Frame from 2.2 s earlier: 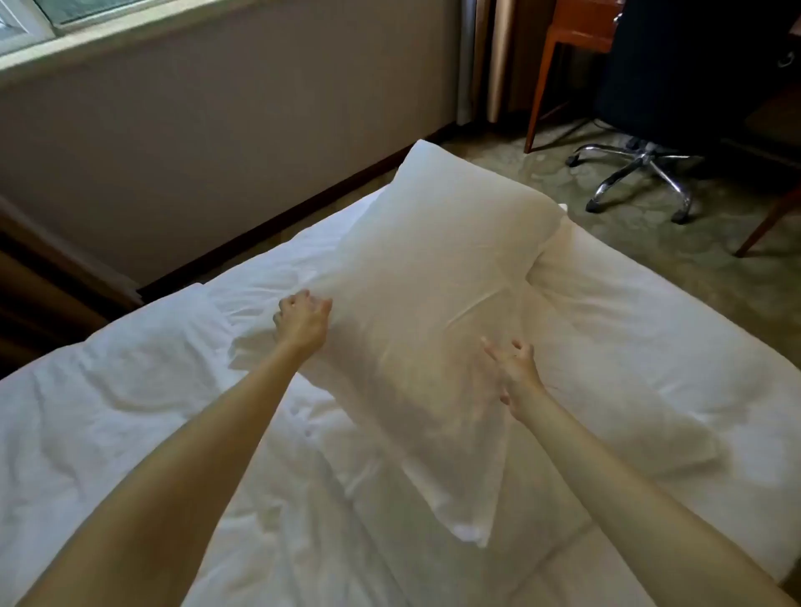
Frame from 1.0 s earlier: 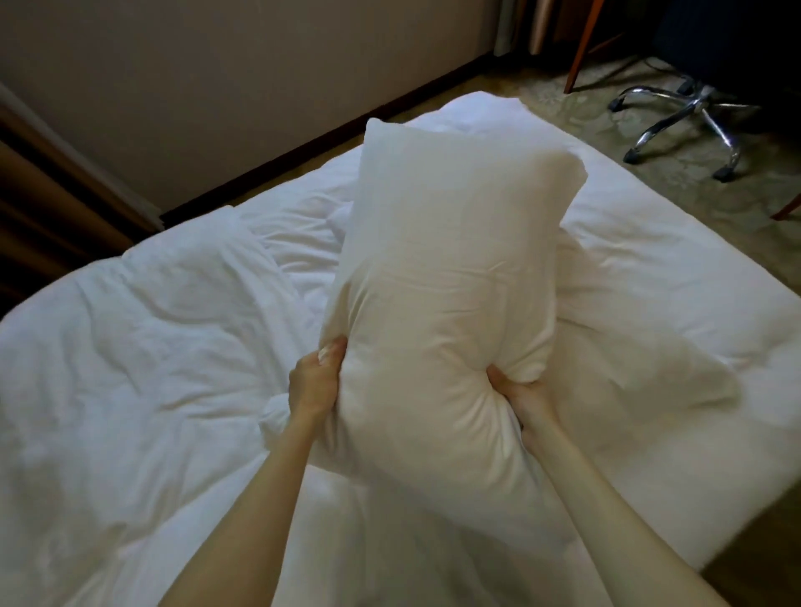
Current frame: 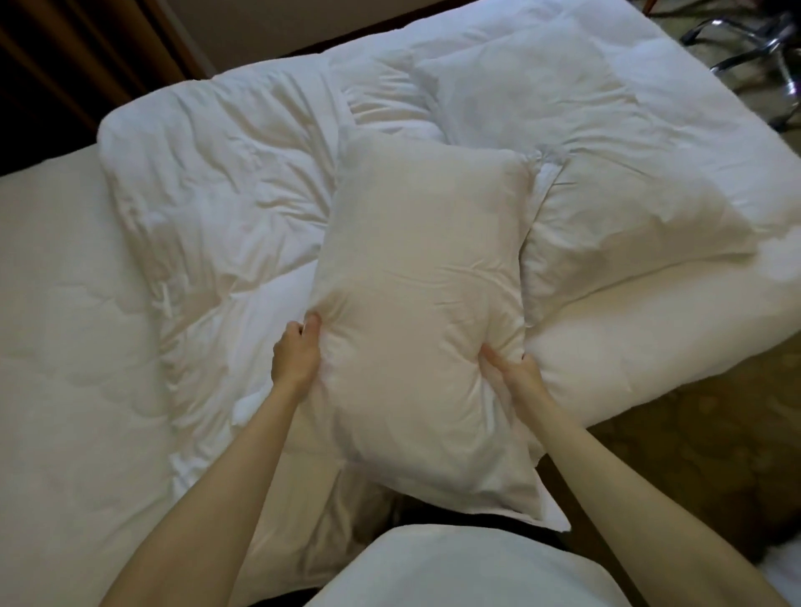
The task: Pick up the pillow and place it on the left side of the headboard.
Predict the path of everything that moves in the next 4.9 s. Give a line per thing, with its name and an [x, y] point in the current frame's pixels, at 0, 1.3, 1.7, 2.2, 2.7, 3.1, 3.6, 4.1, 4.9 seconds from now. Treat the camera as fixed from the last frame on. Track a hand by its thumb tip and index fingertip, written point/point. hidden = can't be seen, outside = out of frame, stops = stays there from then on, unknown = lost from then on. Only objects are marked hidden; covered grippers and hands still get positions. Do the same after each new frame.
white pillow: [419, 319] [348, 331] [128, 424] outside outside outside outside outside outside
left hand: [312, 313]/[312, 342] [233, 274]/[247, 281] outside outside outside outside outside outside outside
right hand: [481, 343]/[492, 348] [413, 267]/[414, 279] [215, 332]/[240, 326] [62, 293]/[92, 293] outside outside outside outside outside

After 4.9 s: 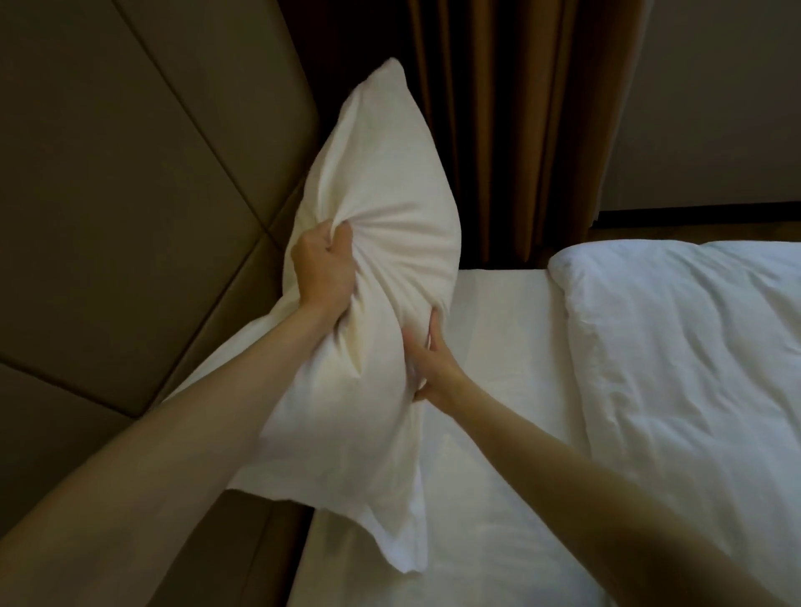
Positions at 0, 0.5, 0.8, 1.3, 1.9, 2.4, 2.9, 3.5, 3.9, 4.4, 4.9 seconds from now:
white pillow: [369, 307] [386, 322] [385, 324] [382, 332] [375, 329] [373, 324] [375, 335] [381, 333] [374, 329] [375, 339] [374, 349]
left hand: [342, 224]/[333, 254] [338, 309]/[331, 311] [330, 338]/[308, 343] [297, 347]/[287, 352] [324, 381]/[303, 343] [292, 364]/[315, 327] [286, 405]/[302, 355] [444, 498]/[458, 485] [424, 503]/[437, 465] [377, 426]/[381, 409] [295, 404]/[270, 400]
right hand: [394, 320]/[438, 301] [424, 363]/[441, 338] [456, 381]/[463, 360] [495, 382]/[481, 379] [447, 483]/[453, 479] [468, 424]/[470, 441] [490, 512]/[477, 520] [546, 490]/[528, 490] [518, 483]/[503, 482] [514, 469]/[494, 466] [511, 428]/[485, 424]

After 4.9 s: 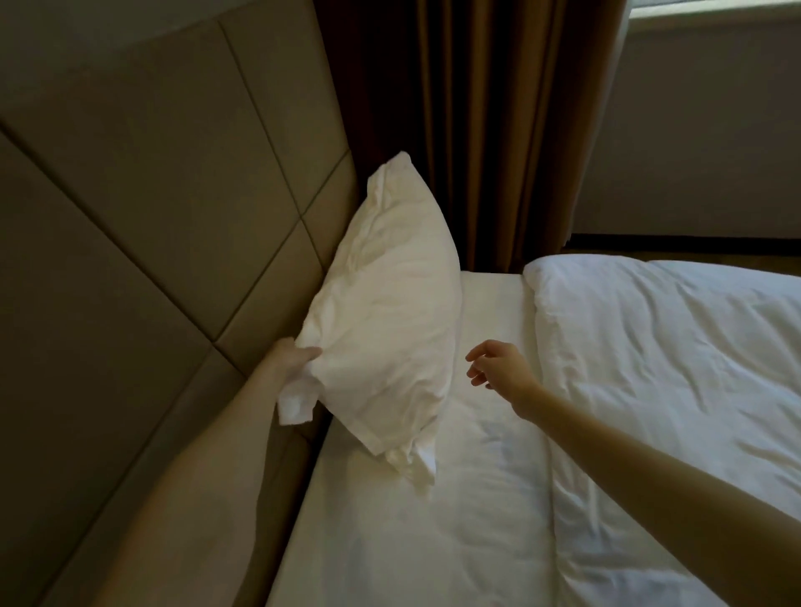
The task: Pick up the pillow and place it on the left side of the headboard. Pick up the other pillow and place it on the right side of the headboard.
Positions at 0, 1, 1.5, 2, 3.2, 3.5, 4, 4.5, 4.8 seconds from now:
white pillow: [382, 319] [374, 305] stops
left hand: [323, 350]/[299, 351] [342, 342]/[345, 349] outside unknown
right hand: [486, 367]/[468, 364] [577, 387]/[548, 378] outside unknown

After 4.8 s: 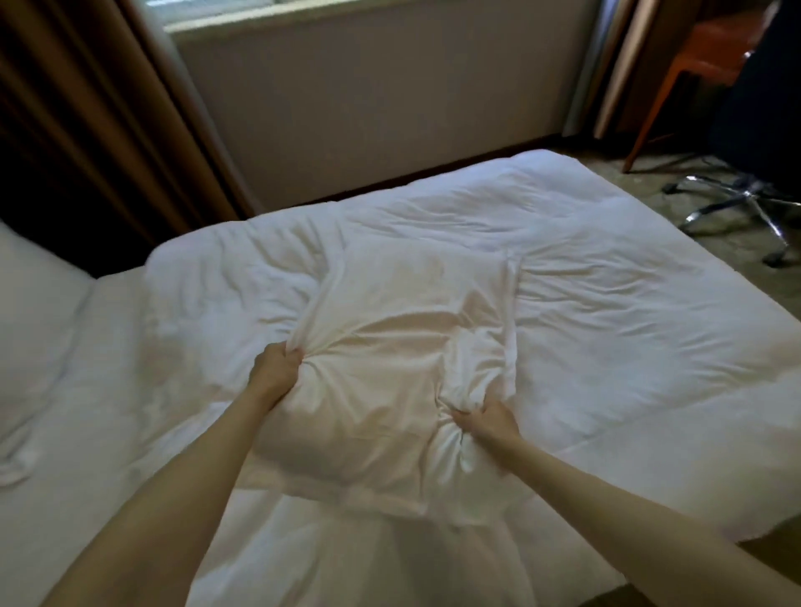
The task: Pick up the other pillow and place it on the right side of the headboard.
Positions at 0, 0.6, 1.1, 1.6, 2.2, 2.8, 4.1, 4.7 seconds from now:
white pillow: [394, 369] [136, 470] [102, 509] [119, 495] [113, 497] [104, 528] outside outside
left hand: [296, 346]/[295, 352] outside outside [10, 465]/[7, 488] [0, 559]/outside outside outside outside
right hand: [449, 408]/[475, 399] [183, 511]/[235, 489] [217, 502]/[215, 512] [182, 361]/[186, 360] [68, 399]/[122, 328] [132, 423]/[128, 421] outside outside

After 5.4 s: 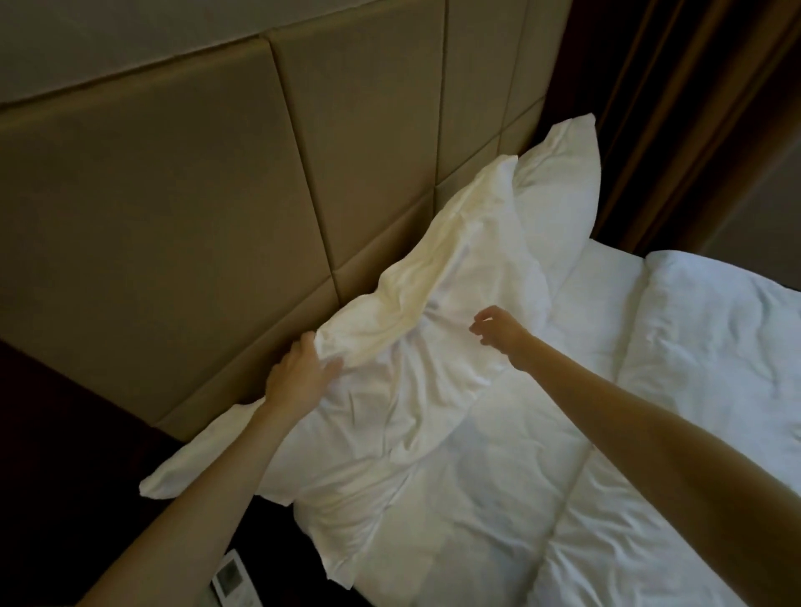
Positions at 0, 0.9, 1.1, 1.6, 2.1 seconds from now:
white pillow: [394, 363] [379, 384] [387, 398] [408, 365] [389, 349]
left hand: [340, 354]/[313, 343] [337, 344]/[319, 334] [389, 310]/[377, 284] [421, 271]/[429, 244] [396, 265]/[415, 245]
right hand: [475, 329]/[475, 321] [482, 354]/[478, 341] [508, 359]/[503, 347] [515, 349]/[520, 341] [451, 308]/[458, 313]

